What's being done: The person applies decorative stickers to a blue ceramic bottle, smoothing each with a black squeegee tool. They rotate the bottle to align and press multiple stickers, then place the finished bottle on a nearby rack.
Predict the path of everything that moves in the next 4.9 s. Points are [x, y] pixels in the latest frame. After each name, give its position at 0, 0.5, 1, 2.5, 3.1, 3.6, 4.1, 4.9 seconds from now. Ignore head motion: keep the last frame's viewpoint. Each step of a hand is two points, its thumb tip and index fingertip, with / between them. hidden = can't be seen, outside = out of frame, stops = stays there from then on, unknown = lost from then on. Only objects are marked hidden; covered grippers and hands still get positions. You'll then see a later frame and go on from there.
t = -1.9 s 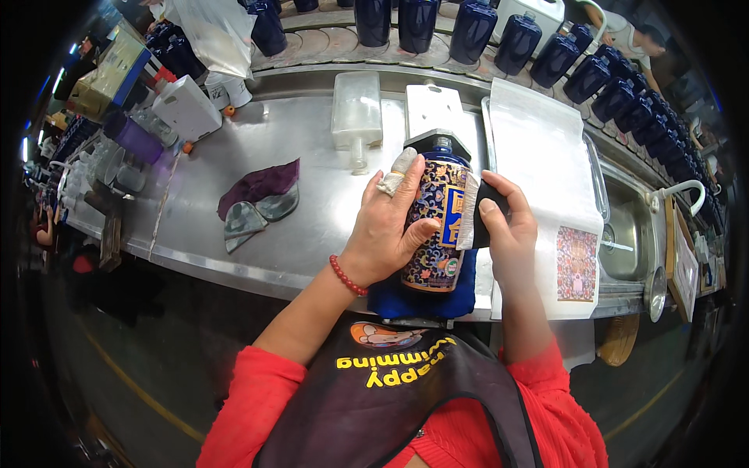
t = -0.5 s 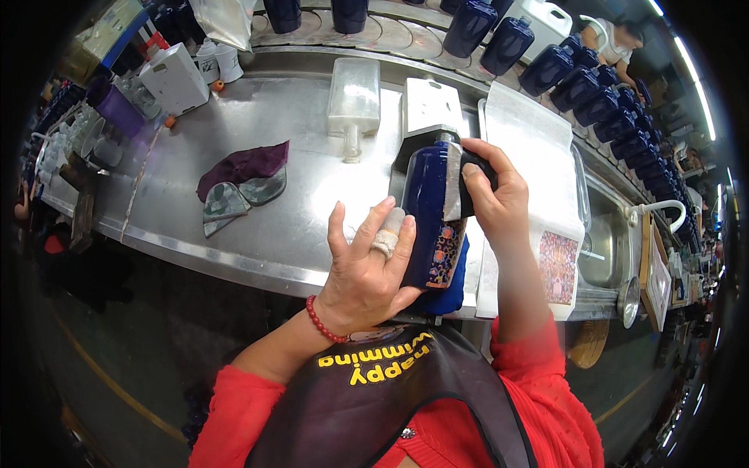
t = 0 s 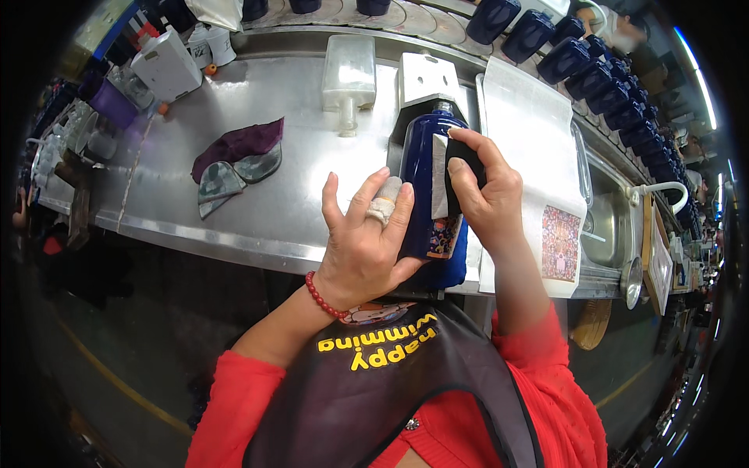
black squeegee: [452, 175] [445, 200] [455, 218] [479, 224] [460, 175] [450, 173] [476, 157] [487, 177]
left hand: [418, 256]/[409, 188] [423, 255]/[408, 184] [416, 258]/[394, 183] [435, 263]/[438, 191] [425, 260]/[408, 173] [422, 259]/[398, 181] [421, 265]/[391, 183] [412, 267]/[385, 171]
right hand: [462, 165]/[459, 139] [456, 188]/[452, 160] [458, 214]/[460, 186] [474, 221]/[478, 207] [458, 178]/[459, 158] [457, 183]/[451, 170] [462, 183]/[460, 165] [485, 164]/[481, 162]

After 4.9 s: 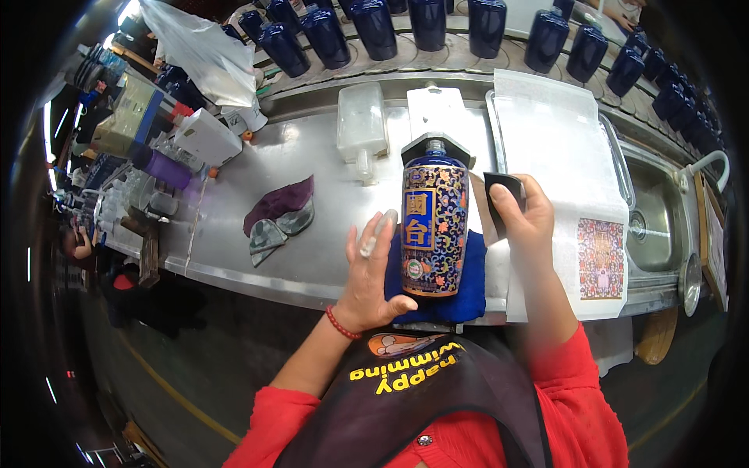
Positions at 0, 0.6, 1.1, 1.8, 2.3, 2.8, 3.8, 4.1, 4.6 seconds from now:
blue ceramic bottle: [434, 222] [435, 225] [437, 208] [435, 224] [435, 222] [435, 222] [432, 223] [426, 220] [420, 218]
black squeegee: [496, 204] [486, 223] [504, 233] [449, 310] [437, 312] [441, 316] [574, 266] hidden hidden
left hand: [423, 303]/[391, 217] [441, 227]/[454, 171] [460, 318]/[470, 273] [419, 287]/[401, 231] [426, 287]/[400, 223] [436, 287]/[399, 220] [431, 296]/[392, 216] [426, 287]/[385, 215] [420, 286]/[377, 215]
right hand: [490, 191]/[490, 189] [492, 206]/[486, 201] [509, 215]/[503, 208] [464, 314]/[456, 301] [452, 304]/[444, 296] [453, 295]/[445, 284] [581, 249]/[575, 232] [615, 230]/[629, 227] [612, 221]/[619, 224]

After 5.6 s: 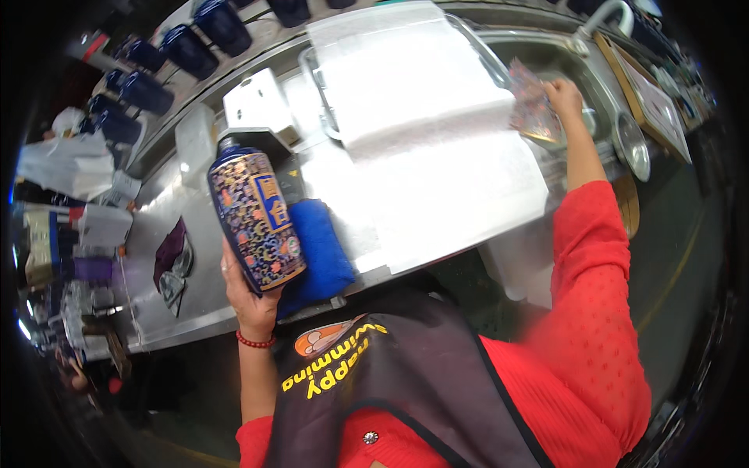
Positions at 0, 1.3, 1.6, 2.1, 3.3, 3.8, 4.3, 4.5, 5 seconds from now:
blue ceramic bottle: [255, 216] hidden [177, 260] [177, 260] [174, 243] [160, 250] [165, 250] [166, 247] [172, 254]
patterned decorative sticker: [532, 105] [160, 378] [217, 323] [227, 250] [213, 237] [200, 242] [200, 246] [198, 242] [208, 241]
left hand: [286, 282]/[230, 234] [282, 256]/[237, 198] [217, 281]/[214, 270] [215, 194]/[223, 199] [249, 235]/[226, 185] [239, 236]/[216, 182] [253, 240]/[224, 180] [248, 229]/[225, 173] [277, 296]/[225, 209]
right hand: [543, 83]/[551, 87] [272, 185]/[290, 168] [269, 225]/[282, 218] [278, 157]/[295, 160] [272, 220]/[266, 158] [263, 223]/[257, 155] [267, 223]/[252, 161] [260, 217]/[251, 154] [275, 233]/[267, 154]

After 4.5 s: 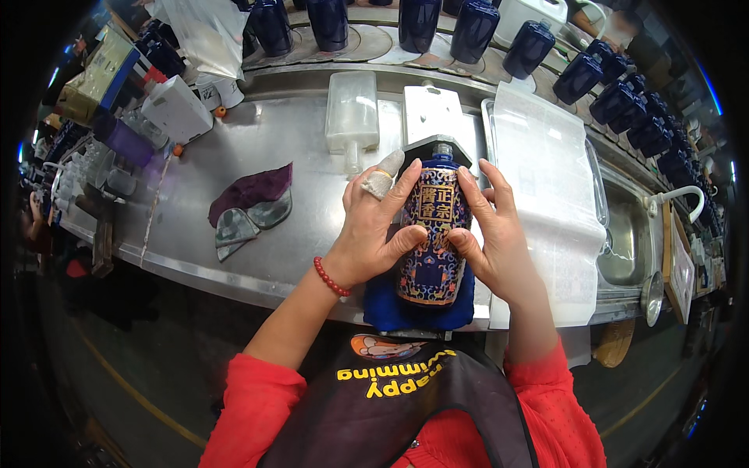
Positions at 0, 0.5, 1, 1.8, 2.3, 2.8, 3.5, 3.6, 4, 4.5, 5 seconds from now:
patterned decorative sticker: [432, 236] [435, 235] [435, 233] [437, 234] [450, 232] stops
left hand: [427, 239]/[416, 168] [415, 311]/[404, 203] [420, 309]/[417, 225] [420, 307]/[390, 216] [436, 310]/[395, 222] [436, 304]/[430, 243] [436, 302]/[423, 241] unknown
right hand: [444, 235]/[462, 175] [457, 259]/[475, 186] [453, 266]/[470, 196] [455, 295]/[481, 204] [463, 279]/[484, 207] [454, 248]/[465, 183] [452, 221]/[441, 172] [441, 221]/[439, 174] [436, 210]/[428, 168] [446, 213]/[438, 170] [441, 212]/[430, 167]

